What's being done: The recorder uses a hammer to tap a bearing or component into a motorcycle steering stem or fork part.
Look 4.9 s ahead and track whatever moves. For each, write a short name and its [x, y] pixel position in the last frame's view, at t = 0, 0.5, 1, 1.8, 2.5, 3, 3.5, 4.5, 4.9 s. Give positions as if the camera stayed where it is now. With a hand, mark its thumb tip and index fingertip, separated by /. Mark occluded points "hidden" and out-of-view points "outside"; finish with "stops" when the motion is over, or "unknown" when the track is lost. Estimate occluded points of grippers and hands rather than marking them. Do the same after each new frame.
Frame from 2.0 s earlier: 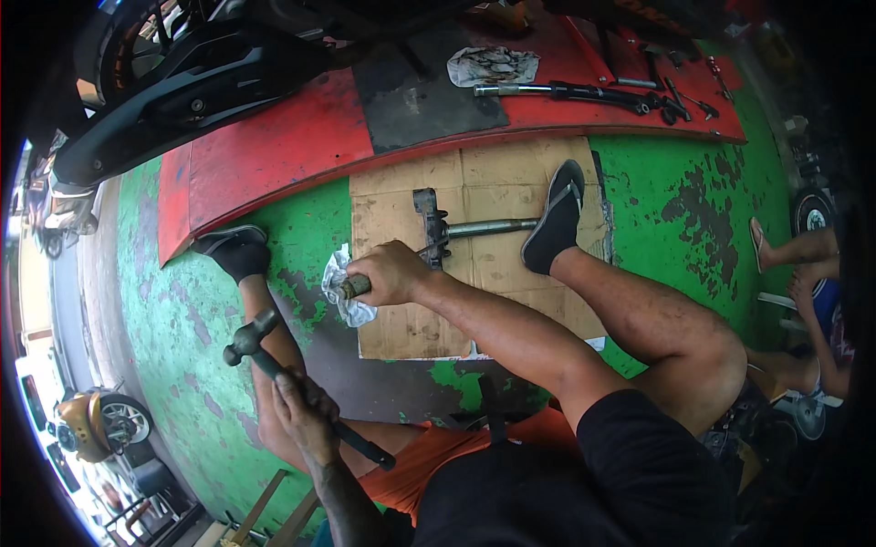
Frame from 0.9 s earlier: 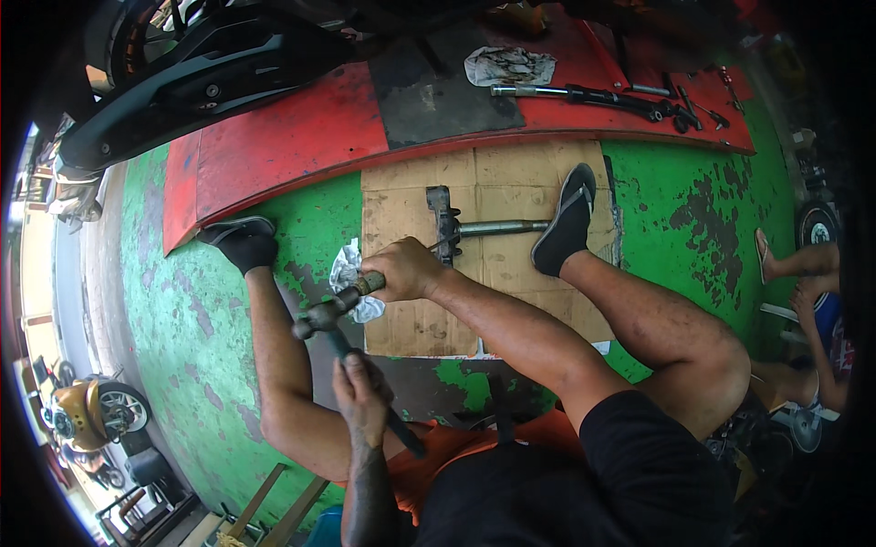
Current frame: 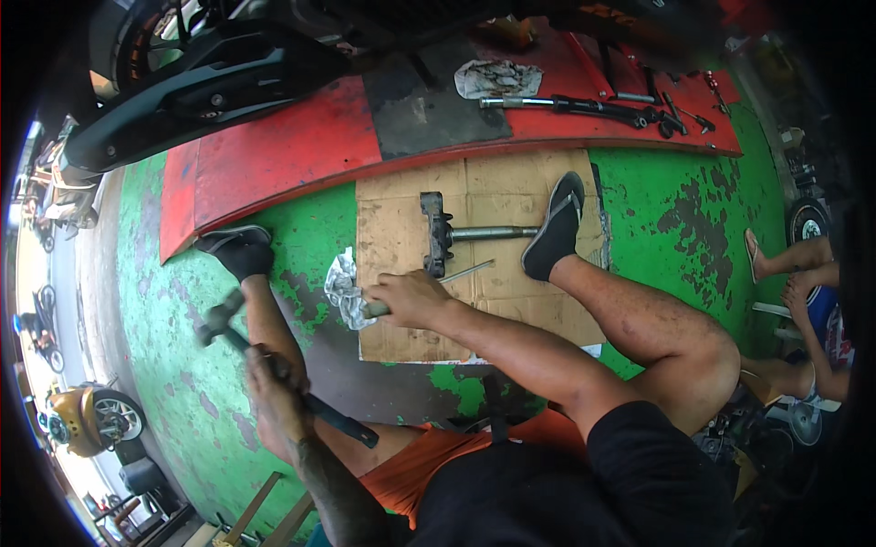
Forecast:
ball-peen hammer: [260, 358] [389, 319] [386, 320] [379, 324] [332, 320] [289, 359] [302, 359] [201, 447] [274, 367]
long screwdriver with yellowish handle: [411, 294] [457, 259] [492, 206] [471, 265] [385, 279] [380, 274] [382, 275] [390, 271] [399, 288]
motorcycle steering stem: [456, 234] [455, 234] [485, 275] [460, 248] [452, 225] stops
left hand: [249, 348]/[265, 353] [395, 309]/[388, 320] [393, 312]/[392, 323] [386, 317]/[387, 326] [335, 310]/[344, 312] [287, 353]/[299, 347] [302, 352]/[312, 345] [168, 452]/[169, 426] [267, 360]/[278, 355]
right hand: [382, 316]/[381, 301] [431, 276]/[432, 269] [472, 251]/[459, 260] [457, 296]/[451, 296] [364, 302]/[365, 285] [357, 294]/[356, 279] [362, 293]/[359, 276] [369, 289]/[365, 272] [375, 306]/[373, 291]

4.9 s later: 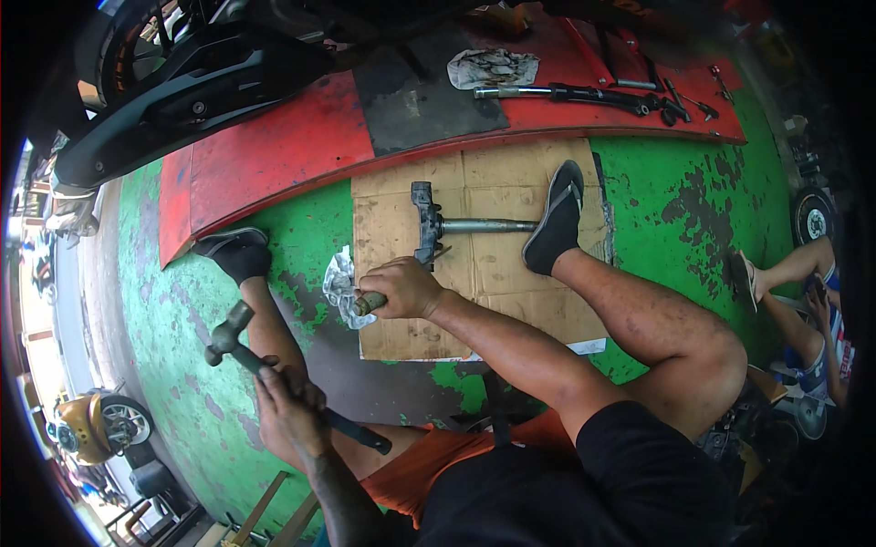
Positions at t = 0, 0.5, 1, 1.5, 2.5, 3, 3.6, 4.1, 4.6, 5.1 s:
ball-peen hammer: [271, 375] [283, 377] [285, 364] [292, 353] [99, 316] [316, 335] [310, 373] [296, 368] [311, 351] [275, 390]
long screwdriver with yellowish handle: [393, 289] [399, 176] [397, 177] [391, 175] [366, 206] [404, 274] [382, 275] [376, 267] [381, 274] [389, 185]
left hand: [263, 369]/[274, 362] [275, 372]/[289, 365] [281, 360]/[296, 353] [289, 346]/[303, 343] [93, 299]/[107, 286] [323, 333]/[336, 333] [313, 373]/[325, 369] [292, 370]/[303, 366] [313, 348]/[328, 350] [272, 387]/[288, 384]
right hand: [369, 308]/[367, 293] [359, 181]/[380, 187] [358, 181]/[388, 183] [353, 181]/[383, 183] [337, 221]/[342, 217] [381, 301]/[380, 286] [363, 299]/[359, 284] [353, 289]/[349, 272] [357, 294]/[352, 274] [350, 196]/[369, 198]

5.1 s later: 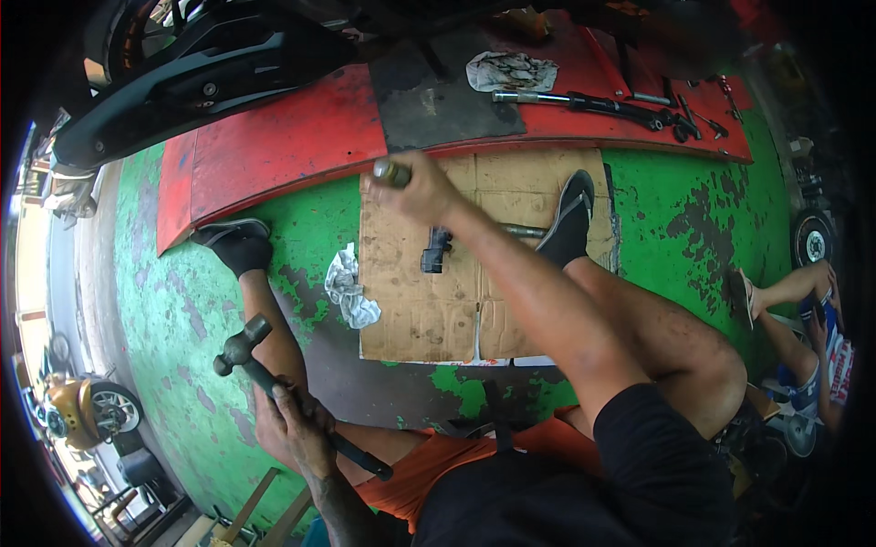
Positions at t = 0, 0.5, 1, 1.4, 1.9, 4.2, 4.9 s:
ball-peen hammer: [276, 390] [284, 358] [278, 288] [281, 255] [287, 237] [398, 320] [387, 318]
long screwdriver with yellowish handle: [407, 185] [399, 166] [401, 163] [395, 160] [400, 164] [488, 241] [488, 198]
motorcycle steering stem: [443, 238] [443, 238] [443, 238] [443, 238] [443, 238] [470, 221] [466, 273]
left hand: [273, 387]/[290, 384] [284, 354]/[299, 355] [278, 284]/[293, 288] [278, 247]/[291, 252] [294, 230]/[305, 237] [401, 311]/[399, 315] [383, 330]/[379, 331]
right hand: [365, 193]/[385, 196] [365, 175]/[392, 180] [366, 169]/[396, 174] [362, 170]/[390, 174] [362, 174]/[387, 176] [455, 265]/[442, 257] [455, 245]/[439, 256]

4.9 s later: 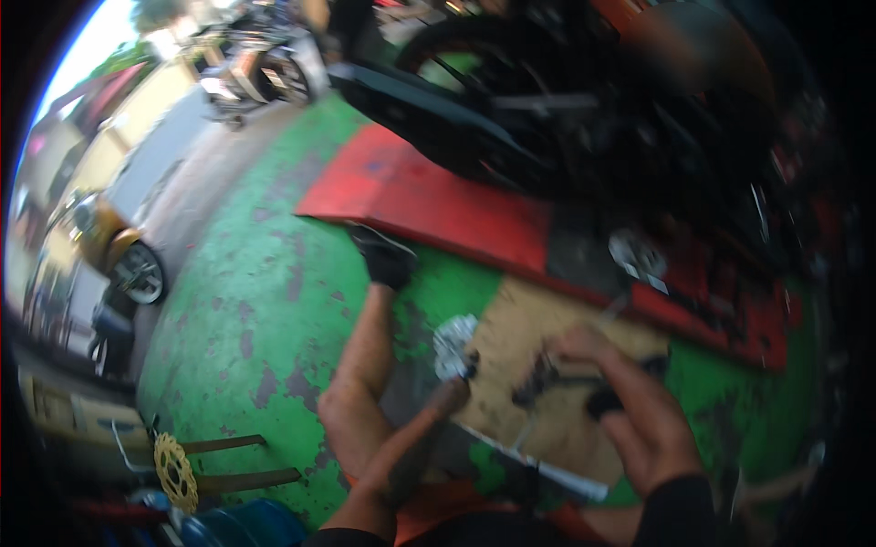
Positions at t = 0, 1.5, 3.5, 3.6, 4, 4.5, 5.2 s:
ball-peen hammer: [458, 388] [444, 381] [413, 358] [420, 364] [452, 389] [451, 378] [425, 384]
long screwdriver with yellowish handle: [591, 335] [509, 334] [499, 346] [500, 349] [502, 353] [500, 357] [502, 395]
motorcycle steering stem: [550, 379] [581, 353] stops
left hand: [450, 394]/[446, 394] [453, 381]/[442, 386] [412, 351]/[419, 357] [422, 360]/[428, 366] [454, 386]/[458, 389] [456, 380]/[458, 391] [427, 382]/[434, 391]
right hand: [553, 357]/[539, 359] [484, 336]/[487, 324] [474, 349]/[480, 343] [477, 354]/[483, 346] [478, 357]/[484, 348] [478, 367]/[484, 357] [476, 397]/[482, 390]

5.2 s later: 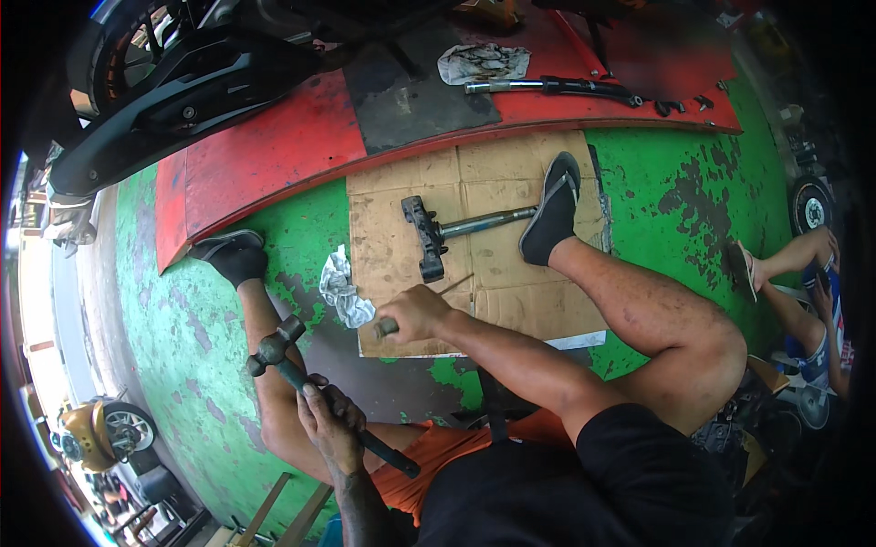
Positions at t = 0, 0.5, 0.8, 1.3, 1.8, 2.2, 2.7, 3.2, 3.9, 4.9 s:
ball-peen hammer: [307, 387] [312, 381] [300, 386] [304, 377] [304, 357] [240, 374] [260, 386] [320, 399] [343, 386] [232, 438]
long screwdriver with yellowish handle: [413, 312] [410, 312] [378, 328] [375, 257] [369, 261] [363, 262] [374, 304] [384, 305] [380, 301] [383, 286]
left hand: [303, 386]/[322, 383] [313, 380]/[331, 377] [302, 388]/[319, 384] [307, 374]/[323, 372] [306, 355]/[323, 355] [218, 375]/[232, 360] [253, 383]/[273, 382] [315, 396]/[335, 397] [345, 381]/[359, 388] [202, 434]/[217, 417]
right hand: [387, 334]/[391, 320] [386, 332]/[384, 319] [355, 354]/[354, 337] [347, 280]/[354, 265] [343, 283]/[349, 271] [336, 278]/[339, 264] [352, 330]/[355, 313] [368, 332]/[366, 312] [362, 323]/[364, 303] [361, 308]/[360, 290]

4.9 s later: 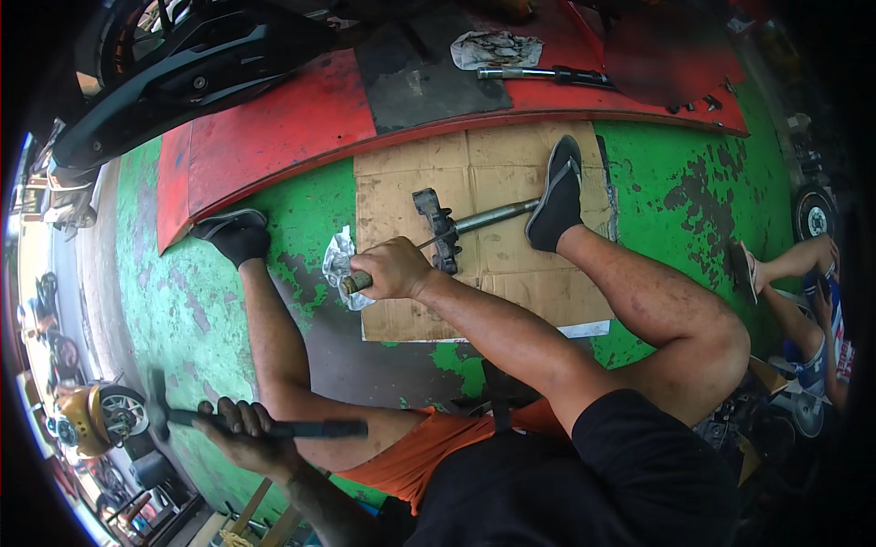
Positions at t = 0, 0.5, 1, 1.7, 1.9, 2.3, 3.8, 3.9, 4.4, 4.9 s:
ball-peen hammer: [226, 423] [250, 378] [390, 305] [390, 301] [385, 306] [374, 313] [312, 339] [314, 344] [335, 355] [331, 353]
long screwdriver with yellowish handle: [383, 269] [407, 287] [480, 242] [493, 180] [474, 184] [465, 199] [384, 256] stops
motorcycle steering stem: [458, 227] [458, 227] [449, 231] [466, 250] [441, 244] [419, 227] [442, 208] stops
left hand: [195, 418]/[211, 400] [240, 371]/[256, 370] [392, 288]/[401, 299] [391, 283]/[400, 301] [385, 290]/[394, 302] [383, 307]/[383, 303] [309, 322]/[321, 324] [309, 329]/[322, 329] [331, 350]/[345, 343] [324, 377]/[319, 378]
right hand: [360, 291]/[361, 273] [383, 312]/[383, 297] [457, 271]/[446, 269] [487, 215]/[464, 221] [463, 207]/[425, 205] [414, 199]/[404, 177] [361, 287]/[355, 266] [358, 287]/[353, 266] [353, 283]/[351, 264] [347, 279]/[349, 263]

